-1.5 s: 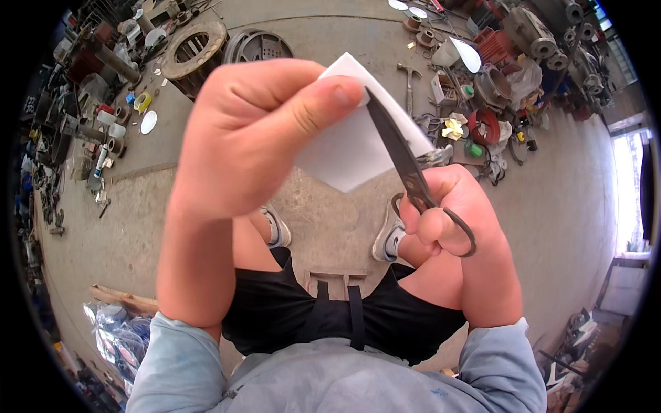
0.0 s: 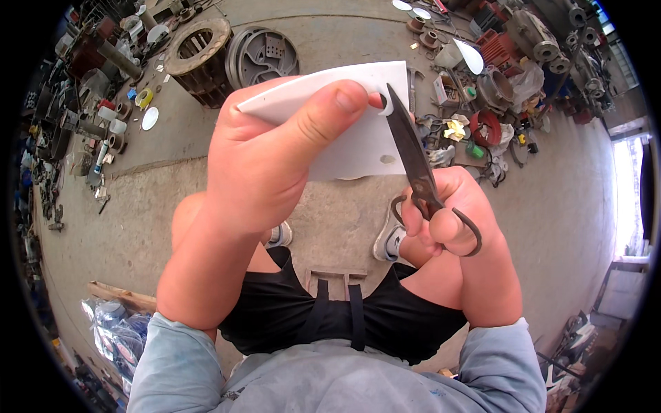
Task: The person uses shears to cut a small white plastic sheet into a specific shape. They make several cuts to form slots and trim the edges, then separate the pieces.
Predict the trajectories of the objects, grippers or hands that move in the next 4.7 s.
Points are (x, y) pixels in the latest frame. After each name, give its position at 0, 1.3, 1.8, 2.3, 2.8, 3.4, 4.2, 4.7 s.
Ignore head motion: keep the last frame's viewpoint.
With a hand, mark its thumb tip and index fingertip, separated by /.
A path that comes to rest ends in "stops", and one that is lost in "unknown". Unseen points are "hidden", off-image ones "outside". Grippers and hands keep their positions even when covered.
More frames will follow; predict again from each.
dark metal shears: (421, 181) (443, 128) (437, 176) (422, 202) (401, 30) (373, 111) (368, 110) (366, 111)
white plastic sheet with two holes: (346, 124) (334, 120) (355, 238) (321, 265) (356, 59) (355, 126) (350, 123) (346, 125)
left hand: (344, 89)/(365, 104) (334, 88)/(348, 107) (340, 196)/(346, 211) (294, 230)/(317, 237) (345, 42)/(338, 50) (344, 123)/(341, 118) (337, 135)/(341, 116) (335, 132)/(340, 117)
right hand: (444, 230)/(416, 225) (410, 149)/(423, 149) (377, 205)/(404, 190) (346, 267)/(378, 231) (377, 56)/(382, 48) (362, 121)/(366, 119) stops

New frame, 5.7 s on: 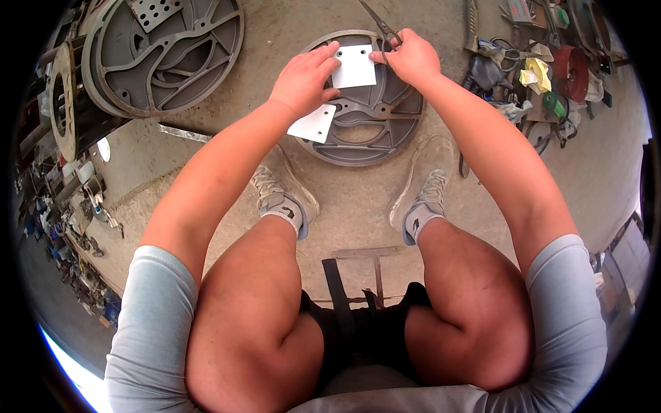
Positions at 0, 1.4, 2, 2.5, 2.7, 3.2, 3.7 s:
dark metal shears: (385, 30) (441, 76) (429, 54) (384, 20) (369, 16) stops
right hand: (373, 58)/(398, 46) (420, 94)/(440, 92) (418, 78)/(432, 69) (371, 48)/(394, 39) (361, 45)/(385, 35) stops

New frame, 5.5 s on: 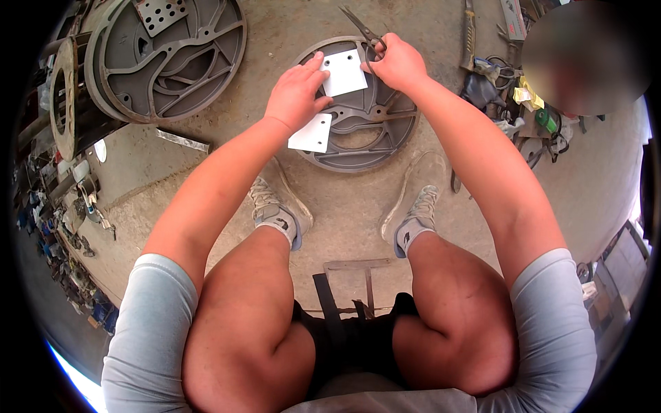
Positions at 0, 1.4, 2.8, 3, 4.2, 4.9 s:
dark metal shears: (368, 34) (384, 132) (408, 84) (404, 84) (395, 82) (390, 82)
left hand: (327, 99)/(326, 75) (336, 91)/(338, 62) (332, 86)/(334, 73) (334, 88)/(335, 74) (337, 75)/(356, 65) (336, 74)/(354, 64)
right hand: (365, 66)/(382, 50) (371, 135)/(384, 155) (404, 99)/(437, 89) (402, 101)/(434, 88) (394, 97)/(429, 82) (387, 96)/(418, 86)

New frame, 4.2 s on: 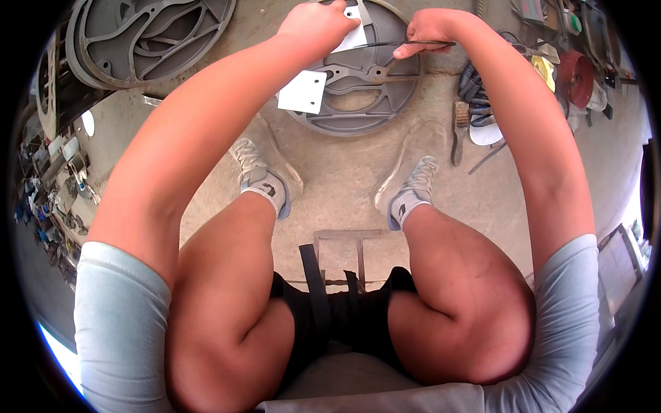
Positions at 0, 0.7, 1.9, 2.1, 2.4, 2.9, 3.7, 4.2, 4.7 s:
dark metal shears: (398, 43) (392, 43) (384, 43) (380, 44) (381, 44) (376, 44) (363, 47) (343, 114) (328, 100)
left hand: (334, 33)/(355, 23) (333, 32)/(354, 23) (329, 41)/(341, 30) (335, 35)/(343, 28) (336, 31)/(342, 28) (338, 29)/(345, 25) (333, 28)/(347, 23) (329, 28)/(352, 21) (321, 28)/(353, 18)
right hand: (395, 59)/(434, 47) (388, 57)/(422, 51) (380, 63)/(410, 55) (376, 64)/(405, 55) (374, 63)/(407, 58) (373, 64)/(403, 56) (357, 65)/(390, 63) (346, 129)/(374, 108) (345, 86)/(339, 85)

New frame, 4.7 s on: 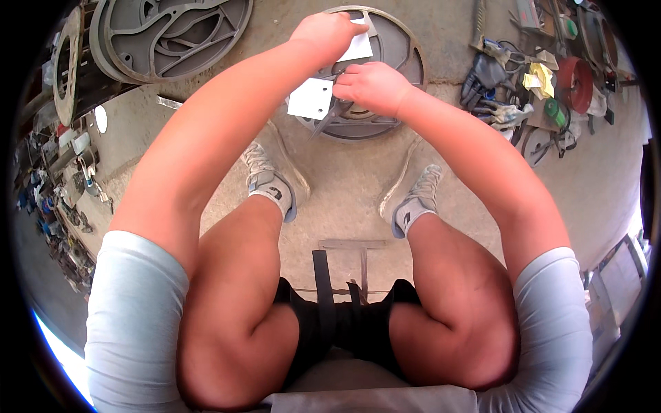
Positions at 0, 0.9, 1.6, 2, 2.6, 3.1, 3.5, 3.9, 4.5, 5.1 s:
dark metal shears: (336, 106) (449, 71) (400, 89) (390, 83) (374, 90) (371, 77) (370, 78) (370, 80) stops
left hand: (330, 39)/(360, 30) (333, 67)/(346, 41) (342, 69)/(343, 36) (338, 59)/(349, 26) (339, 55)/(349, 24) unknown
right hand: (352, 93)/(347, 92) (442, 75)/(449, 75) (388, 83)/(391, 107) (384, 81)/(383, 110) (364, 89)/(367, 117) (363, 74)/(361, 107) (362, 75)/(361, 105) (362, 77)/(365, 113) (357, 80)/(365, 110) (358, 85)/(372, 116)

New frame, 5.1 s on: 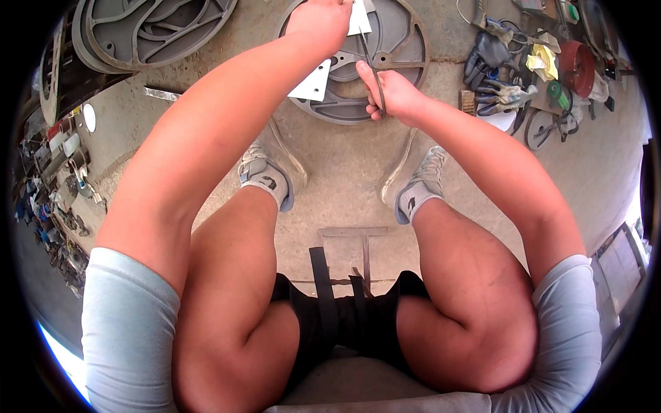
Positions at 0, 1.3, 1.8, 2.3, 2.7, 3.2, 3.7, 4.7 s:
dark metal shears: (370, 62) (369, 59) (369, 57) (361, 50) stops
left hand: (333, 28)/(341, 10) (330, 26)/(341, 8) (328, 24)/(338, 11) (322, 22)/(325, 19) (323, 22)/(324, 19) (323, 22)/(325, 18) (324, 22)/(326, 18) (327, 24)/(330, 16)
right hand: (356, 63)/(372, 96) (356, 58)/(368, 93) (359, 56)/(364, 90) (349, 52)/(354, 87) stops

